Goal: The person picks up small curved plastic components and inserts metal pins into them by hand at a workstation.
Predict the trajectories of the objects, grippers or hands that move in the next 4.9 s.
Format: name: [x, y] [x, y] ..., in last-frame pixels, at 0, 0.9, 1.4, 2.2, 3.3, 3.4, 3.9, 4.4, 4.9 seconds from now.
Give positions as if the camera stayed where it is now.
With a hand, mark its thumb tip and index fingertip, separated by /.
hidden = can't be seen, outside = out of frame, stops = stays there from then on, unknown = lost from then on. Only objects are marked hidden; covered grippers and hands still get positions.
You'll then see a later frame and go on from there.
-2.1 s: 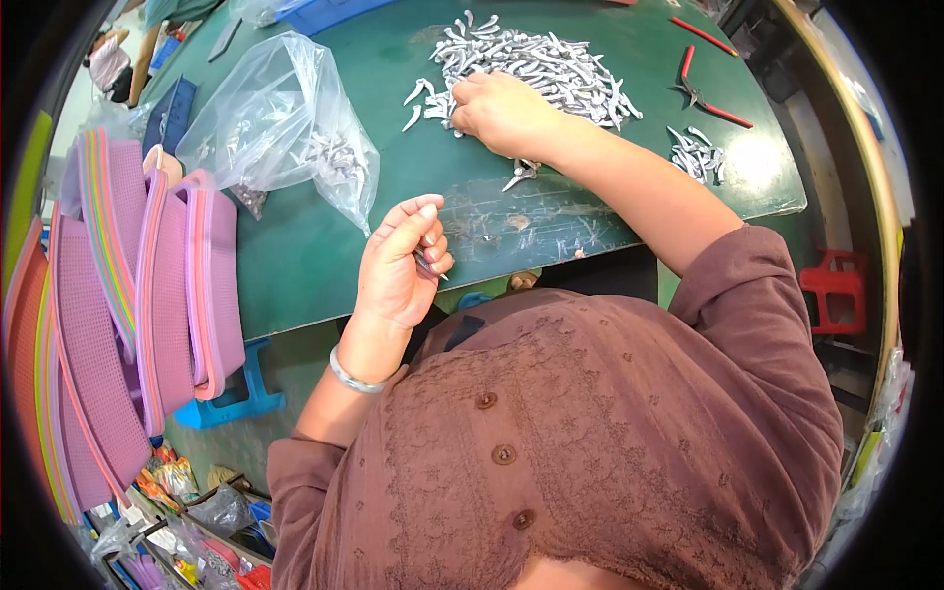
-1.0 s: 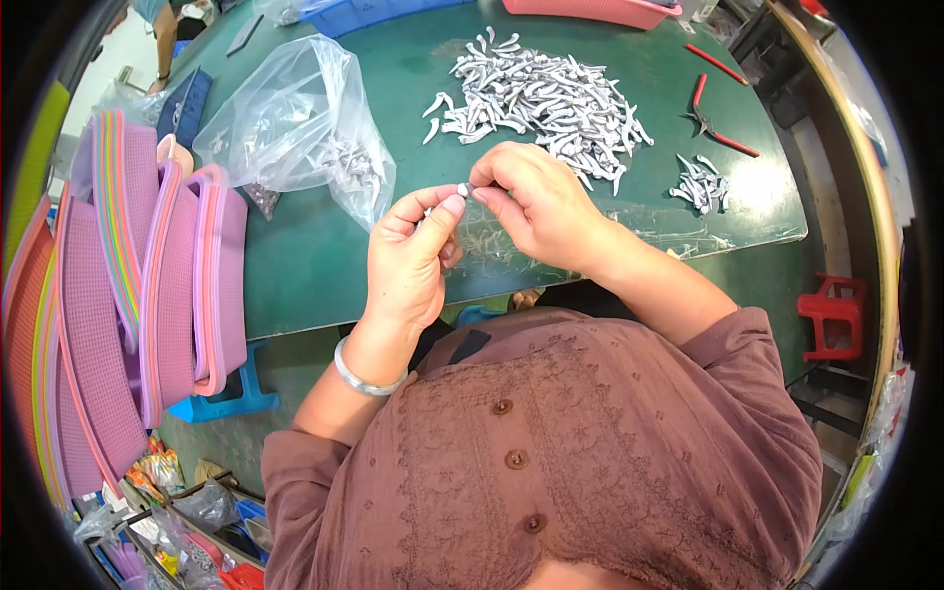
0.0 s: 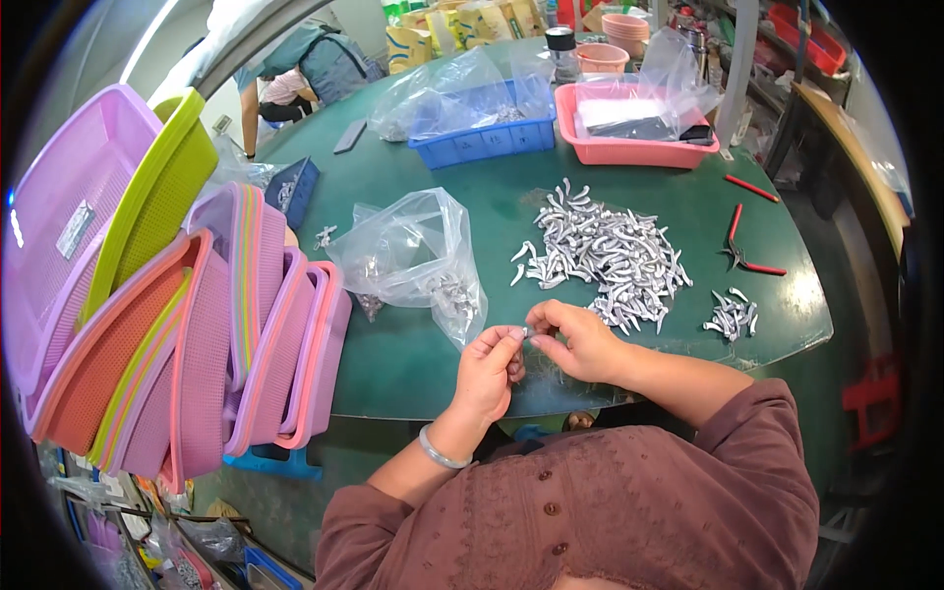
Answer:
curved silver-white plastic piece: [528, 332] [535, 322] [538, 316] [542, 312] [753, 290] [749, 287] [730, 272] stops
curved silver-white plastic piece: hidden hidden hidden hidden [749, 309] [749, 309] [749, 309] [747, 313] [777, 305]
left hand: [516, 333]/[519, 337] [530, 321]/[528, 318] [547, 322]/[537, 316] [549, 317]/[539, 317] [409, 246]/[411, 231] [441, 270]/[447, 255] [528, 363]/[536, 348] [540, 379]/[543, 350] [539, 376]/[543, 349]
right hand: [539, 340]/[537, 325] [546, 329]/[541, 317] [549, 321]/[542, 309] [549, 322]/[534, 317] [759, 290]/[754, 283] [753, 283]/[748, 276] [777, 290]/[771, 282] [758, 312]/[751, 304] [781, 311]/[783, 303]

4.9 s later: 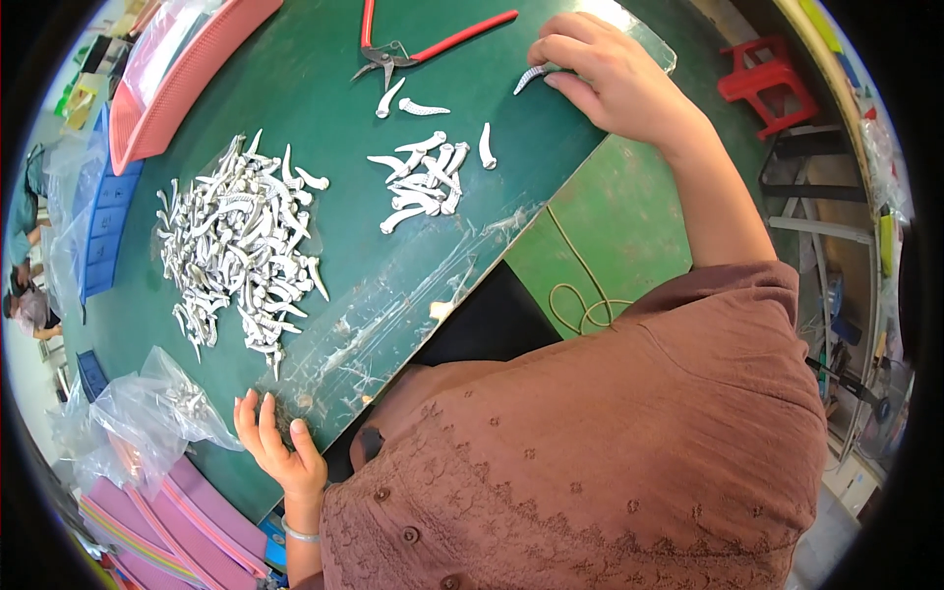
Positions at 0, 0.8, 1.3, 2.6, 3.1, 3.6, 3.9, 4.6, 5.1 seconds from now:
curved silver-white plastic piece: hidden hidden hidden [485, 153] [494, 150] [549, 88] stops
small pile of curved silver-white pieces: [423, 180] [423, 180] [423, 180] [423, 180] [423, 180] [411, 187] [410, 191] [408, 199] [394, 167]
right hand: [551, 76]/[545, 62] [492, 157]/[489, 126] [507, 133]/[492, 125] [497, 135]/[477, 120] [492, 128]/[480, 121] [462, 157]/[439, 144] [454, 168]/[432, 148] [412, 219]/[374, 146] [393, 133]/[359, 110]

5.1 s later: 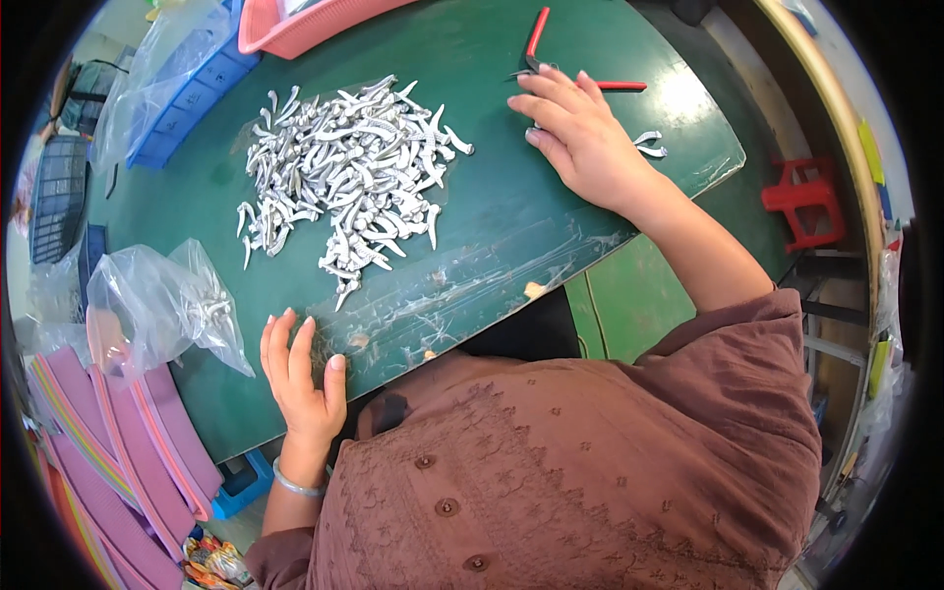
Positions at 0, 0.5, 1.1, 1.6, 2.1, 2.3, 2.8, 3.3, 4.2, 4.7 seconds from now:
small pile of curved silver-white pieces: [544, 161] [546, 132] stops
large heap of curved silver-white pieces: [350, 170] [328, 174] [310, 187] [343, 191] [309, 185] [325, 195] stops
curved silver-white plastic piece: hidden hidden hidden hidden hidden hidden hidden [292, 337] [271, 339] [288, 352]
left hand: [333, 356]/[308, 322] [341, 355]/[309, 321] [340, 356]/[309, 325] [336, 362]/[305, 334] [301, 359]/[286, 341] [292, 355]/[279, 341] [296, 348]/[284, 334] [296, 350]/[286, 336] [267, 353]/[268, 333] [289, 370]/[270, 341]
right hand: [533, 136]/[514, 106] [349, 197]/[322, 117] [331, 235]/[288, 199] [277, 221]/[257, 192] [318, 295]/[302, 302] [325, 280]/[314, 276] [326, 309]/[325, 296] [315, 333]/[306, 334] [299, 343]/[292, 335] [306, 341]/[305, 336]

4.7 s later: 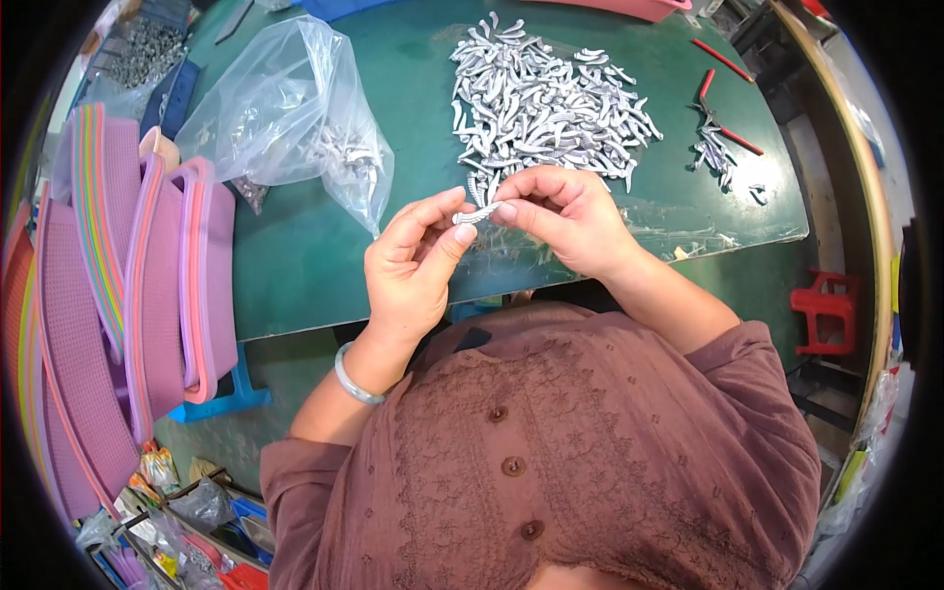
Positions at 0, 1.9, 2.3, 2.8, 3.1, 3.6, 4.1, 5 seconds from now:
curved silver-white plastic piece: hidden hidden hidden hidden hidden [595, 176] [532, 205] [518, 209]
left hand: [468, 231]/[460, 195] [471, 230]/[469, 200] [475, 232]/[474, 204] [465, 227]/[468, 209] [468, 226]/[476, 212] [477, 229]/[484, 215] [524, 228]/[530, 199] [492, 206]/[499, 202]
right hand: [505, 210]/[498, 208] [508, 219]/[511, 211] [502, 216]/[505, 209] [715, 178]/[717, 170] [695, 172]/[696, 162] [606, 174]/[606, 176] [550, 212]/[542, 214] [550, 206]/[531, 216]

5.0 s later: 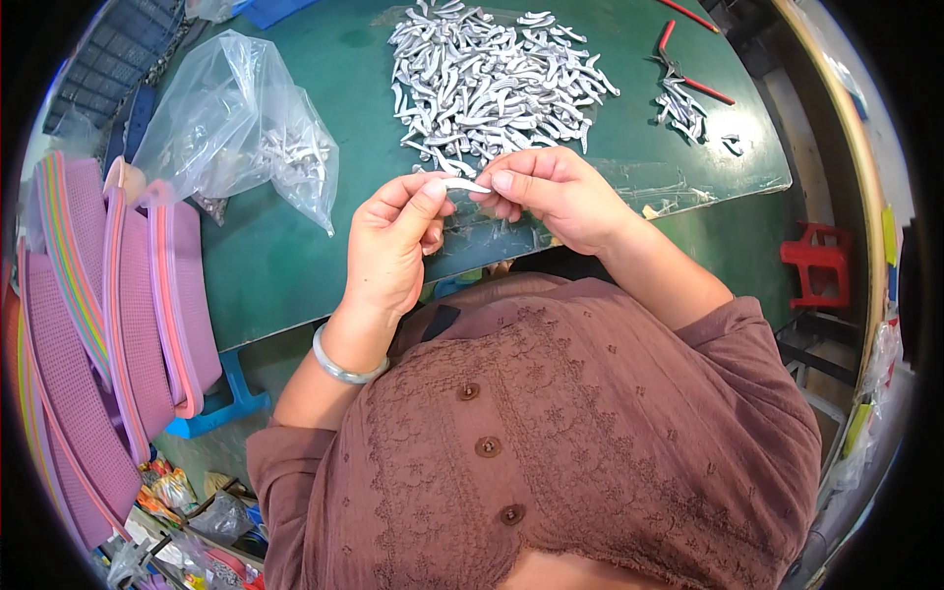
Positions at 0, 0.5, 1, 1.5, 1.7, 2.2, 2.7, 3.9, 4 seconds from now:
curved silver-white plastic piece: [465, 184] [463, 188] [462, 193] [435, 211] [423, 227] hidden hidden hidden hidden
curved silver-white plastic piece: hidden hidden hidden hidden hidden [455, 143] [454, 163] [455, 172] [456, 172]
left hand: [436, 185]/[445, 180] [441, 196]/[445, 168] [435, 192]/[445, 171] [415, 183]/[433, 171] [414, 187]/[431, 176] [439, 180]/[438, 153] [448, 175]/[444, 150] [439, 185]/[434, 166] [441, 185]/[435, 166]
right hand: [496, 177]/[479, 190] [487, 200]/[478, 192] [499, 190]/[486, 186] [504, 123]/[503, 114] [496, 119]/[492, 115] [477, 143]/[475, 145] [475, 167]/[467, 169] [487, 166]/[469, 173] [489, 165]/[469, 171]

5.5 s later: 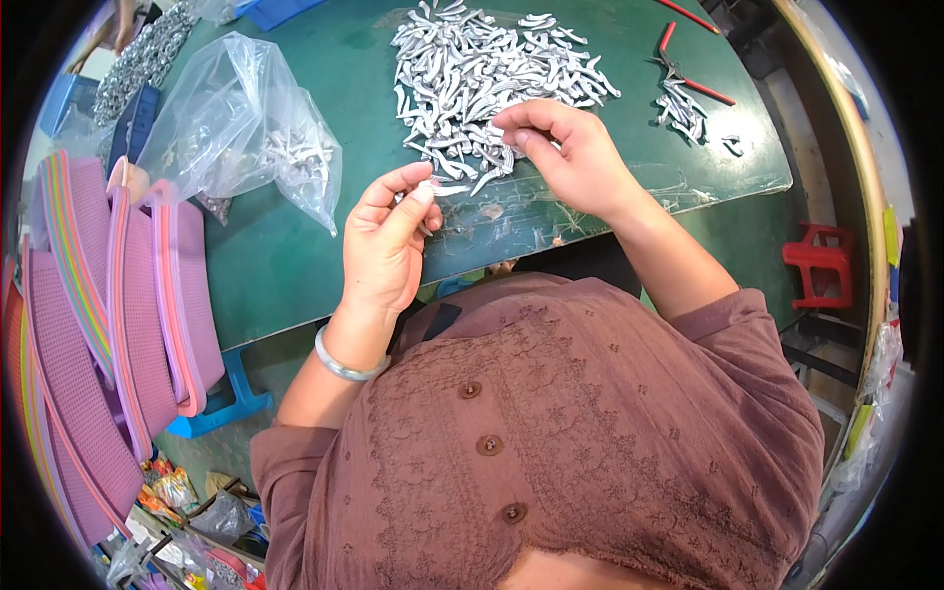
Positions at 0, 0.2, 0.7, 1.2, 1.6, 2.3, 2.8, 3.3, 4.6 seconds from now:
curved silver-white plastic piece: [447, 190] [423, 204] [430, 231] [437, 229] [437, 231] [417, 206] [417, 209] [433, 230] [415, 227]
curved silver-white plastic piece: hidden hidden [469, 144] [462, 167] [459, 172] [462, 176] [461, 178] [466, 179] [413, 211]
left hand: [421, 190]/[426, 168] [405, 188]/[416, 172] [435, 189]/[441, 185] [442, 182]/[449, 183] [447, 185]/[448, 178] [462, 197]/[452, 180] [465, 199]/[451, 181] [435, 180]/[440, 183] [394, 181]/[409, 173]
right hand: [513, 141]/[494, 128] [502, 159]/[492, 149] [480, 143]/[467, 145] [474, 161]/[453, 147] [476, 173]/[459, 140] [476, 178]/[462, 131] [473, 181]/[462, 135] [472, 189]/[456, 137] [487, 180]/[484, 168]

